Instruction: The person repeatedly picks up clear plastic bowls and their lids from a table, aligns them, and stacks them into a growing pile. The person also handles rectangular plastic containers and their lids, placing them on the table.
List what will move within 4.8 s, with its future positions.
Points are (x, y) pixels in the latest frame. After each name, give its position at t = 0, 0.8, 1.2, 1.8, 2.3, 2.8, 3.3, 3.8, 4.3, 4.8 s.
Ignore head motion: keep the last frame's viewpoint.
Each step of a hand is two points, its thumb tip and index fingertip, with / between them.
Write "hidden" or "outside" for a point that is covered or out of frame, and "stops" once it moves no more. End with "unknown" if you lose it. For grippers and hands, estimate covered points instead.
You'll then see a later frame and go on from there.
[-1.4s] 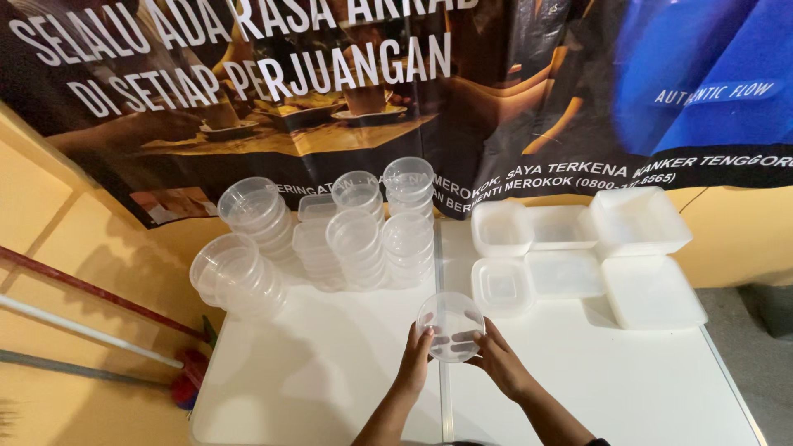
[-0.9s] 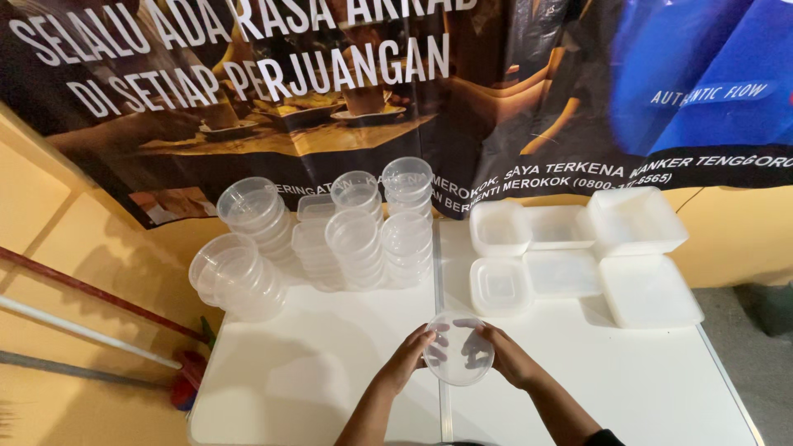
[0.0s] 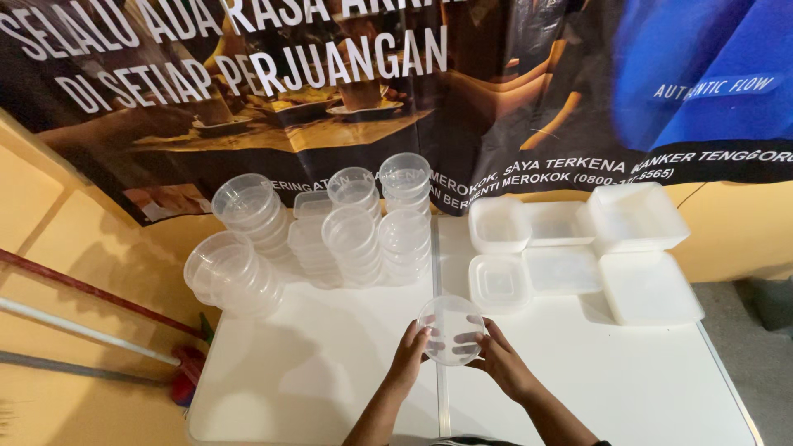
round clear plastic bowl with lid: (450, 330) (414, 227) (406, 221) stops
stack of small square lids: (499, 285) (499, 285) (499, 285) (499, 285) (499, 285) (499, 285) (493, 321) (502, 348) (520, 349) (520, 349)
stack of small square containers: (498, 227) (498, 227) (498, 227) (498, 227) (498, 227) (498, 227) (498, 227) (498, 227) (500, 228) (498, 243)
clear square lid: (499, 282) hidden hidden hidden hidden (500, 283) (494, 317) (504, 344) (521, 346) (521, 346)
clear square container: (498, 224) (498, 224) (498, 224) (498, 224) (498, 224) (498, 224) (498, 224) (498, 224) (500, 226) (498, 240)
left hand: (425, 328)/(434, 318) (386, 244)/(386, 233) (387, 241)/(388, 229) (384, 247)/(381, 239) (387, 266)/(386, 251) (426, 313)/(428, 306) (456, 353)/(459, 347) (466, 370)/(469, 366) (460, 363)/(461, 364) (458, 358)/(461, 361)
right hand: (482, 332)/(468, 317) (443, 225)/(440, 230) (434, 219)/(430, 219) (433, 221)/(430, 221) (466, 234)/(461, 233) (485, 320)/(486, 295) (488, 367)/(485, 338) (495, 358)/(490, 335) (501, 251)/(496, 235) (499, 268)/(490, 263)

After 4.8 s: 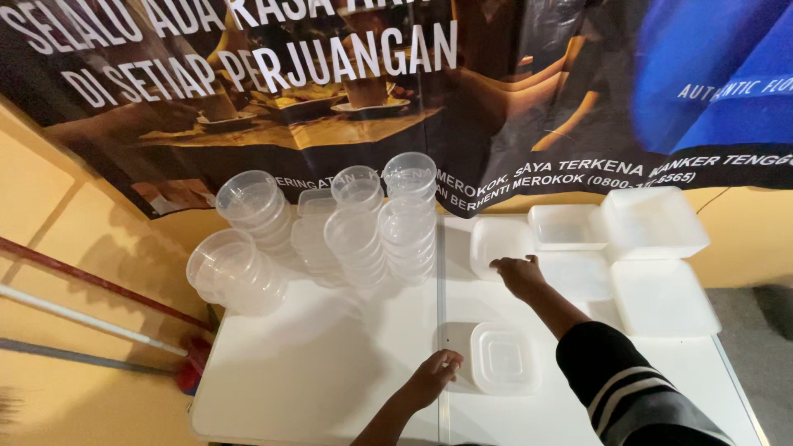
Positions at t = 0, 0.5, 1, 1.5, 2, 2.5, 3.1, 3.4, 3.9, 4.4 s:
stack of small square lids: (504, 359) (504, 359) (504, 359) (499, 392) (491, 368) (500, 365) (521, 366) (527, 372) stops
stack of small square containers: (502, 247) (478, 292) (453, 326) (435, 347) (429, 348) (436, 349) (452, 351) (456, 352) stops
clear square lid: (504, 357) (504, 357) (504, 357) (498, 393) (482, 368) (489, 365) (527, 366) (545, 367) (556, 370) (597, 313)
clear square container: (502, 244) (478, 289) (453, 323) (436, 344) (431, 346) (438, 346) (452, 348) (454, 349) (455, 346) (454, 335)
left hand: (456, 364)/(460, 366) (457, 357)/(453, 321) (439, 366)/(435, 356) (421, 384)/(415, 376) (414, 385)/(408, 377) (420, 386)/(414, 376) (431, 391)/(428, 379) (433, 387)/(428, 381) (428, 377)/(424, 368) (428, 367)/(425, 362)
right hand: (503, 272)/(494, 266) (487, 324)/(471, 317) (464, 365)/(453, 352) (480, 421)/(488, 380) (508, 408)/(495, 382) (511, 404)/(507, 386) (527, 405)/(523, 388) (531, 396)/(526, 381) (550, 373)/(539, 354) (595, 328)/(595, 316)

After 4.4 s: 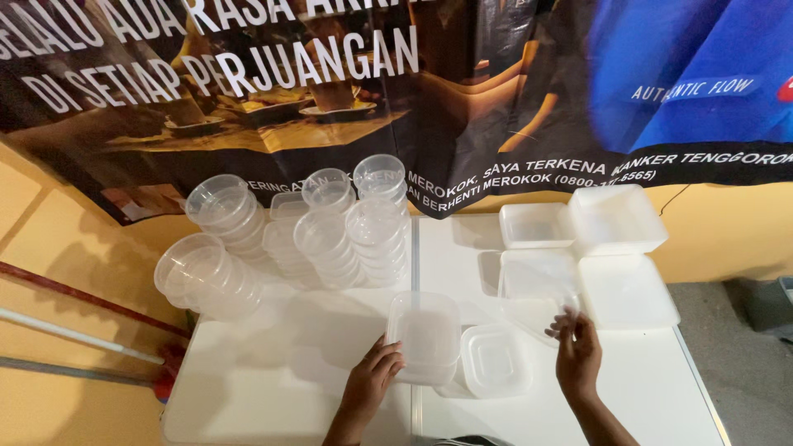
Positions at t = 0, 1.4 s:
clear square lid: (538, 301) (467, 330)
clear square container: (423, 331) (468, 331)
left hand: (402, 365)/(398, 360) (458, 373)/(435, 328)
right hand: (562, 321)/(562, 309) (503, 325)/(493, 310)

